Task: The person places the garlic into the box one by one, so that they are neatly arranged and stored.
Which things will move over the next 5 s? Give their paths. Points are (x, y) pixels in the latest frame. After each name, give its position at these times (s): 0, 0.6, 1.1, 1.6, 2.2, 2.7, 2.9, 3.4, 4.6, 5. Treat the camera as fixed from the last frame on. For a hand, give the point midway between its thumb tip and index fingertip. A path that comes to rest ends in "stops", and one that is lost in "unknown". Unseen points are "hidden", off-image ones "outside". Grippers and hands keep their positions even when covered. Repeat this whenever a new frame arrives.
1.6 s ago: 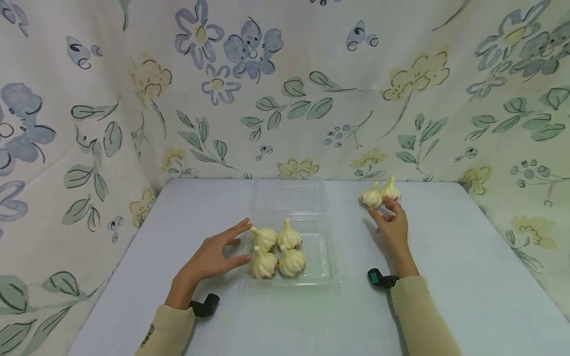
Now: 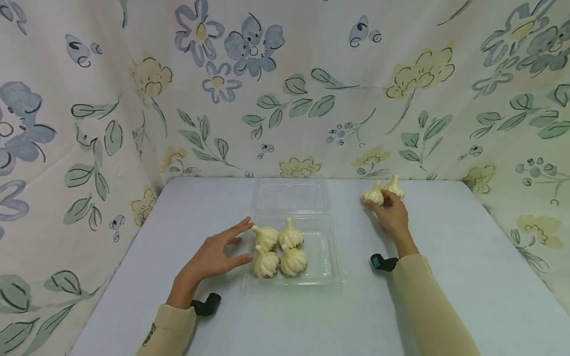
white garlic bulb: (373, 197) (374, 197) (374, 199) (372, 201) (371, 206) (370, 209) (371, 209) (365, 207) (344, 209) (333, 213)
right hand: (375, 197) (376, 198) (376, 199) (374, 201) (373, 207) (375, 210) (375, 210) (369, 208) (348, 212) (338, 216)

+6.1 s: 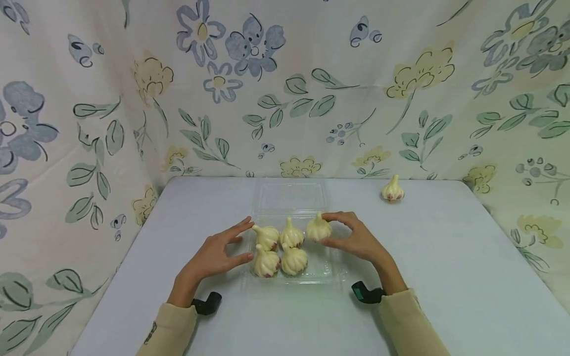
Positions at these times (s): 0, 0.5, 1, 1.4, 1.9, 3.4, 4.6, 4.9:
right hand: (321, 232) (317, 236) (316, 239) (316, 240) (315, 240) (318, 235) (328, 223) (336, 220)

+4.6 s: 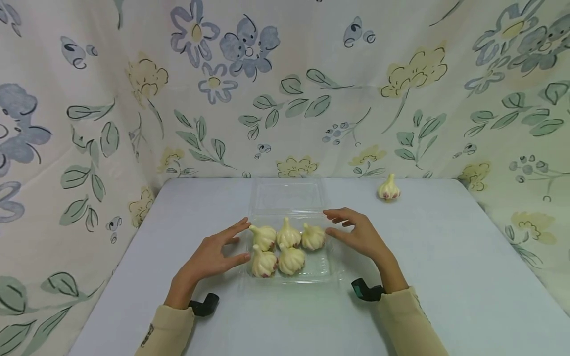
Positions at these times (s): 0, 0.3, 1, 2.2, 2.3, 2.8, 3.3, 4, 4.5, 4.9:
right hand: (325, 223) (332, 219) (353, 213) (378, 209) (382, 208) (391, 202) (398, 193) (390, 187) stops

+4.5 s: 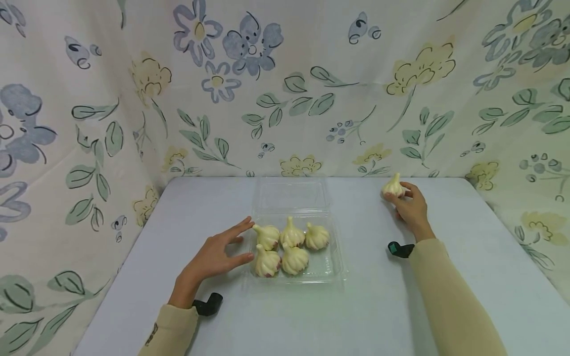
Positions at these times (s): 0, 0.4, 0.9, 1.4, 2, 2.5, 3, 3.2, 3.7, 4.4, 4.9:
white garlic bulb: (394, 188) (393, 189) (390, 193) (385, 198) (382, 203) (380, 206) (379, 207) (379, 207) (374, 207) (355, 208) (341, 213)
right hand: (395, 188) (396, 188) (394, 192) (389, 198) (385, 205) (383, 207) (382, 210) (382, 209) (378, 209) (358, 210) (345, 216)

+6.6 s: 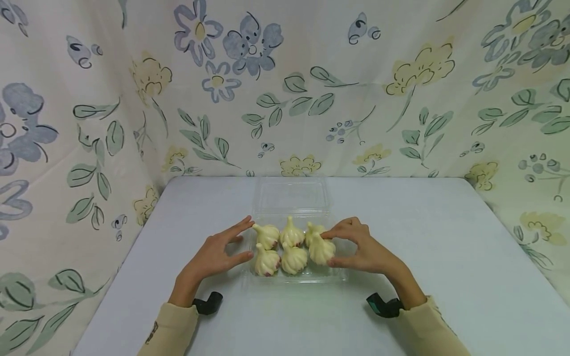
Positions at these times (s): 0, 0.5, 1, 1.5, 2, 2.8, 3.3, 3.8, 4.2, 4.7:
hinged lid of clear plastic box: (292, 195) (292, 195) (292, 195) (292, 195) (292, 195) (292, 195) (292, 195) (291, 195) (290, 191) (291, 183)
right hand: (323, 254) (322, 259) (322, 258) (320, 258) (320, 256) (337, 207) (331, 199) (327, 193) (327, 191) (327, 186)

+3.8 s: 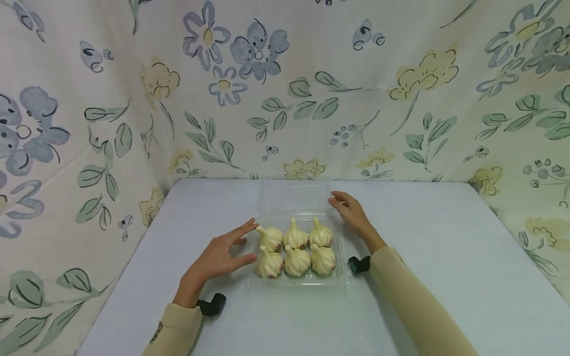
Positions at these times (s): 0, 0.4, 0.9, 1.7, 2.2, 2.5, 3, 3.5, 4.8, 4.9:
hinged lid of clear plastic box: (295, 198) (294, 194) (295, 186) (295, 177) (295, 180) (295, 182) (296, 196) (297, 220) (297, 244) (297, 244)
right hand: (331, 196) (330, 194) (331, 189) (333, 187) (337, 193) (339, 200) (342, 214) (345, 226) (346, 238) (346, 235)

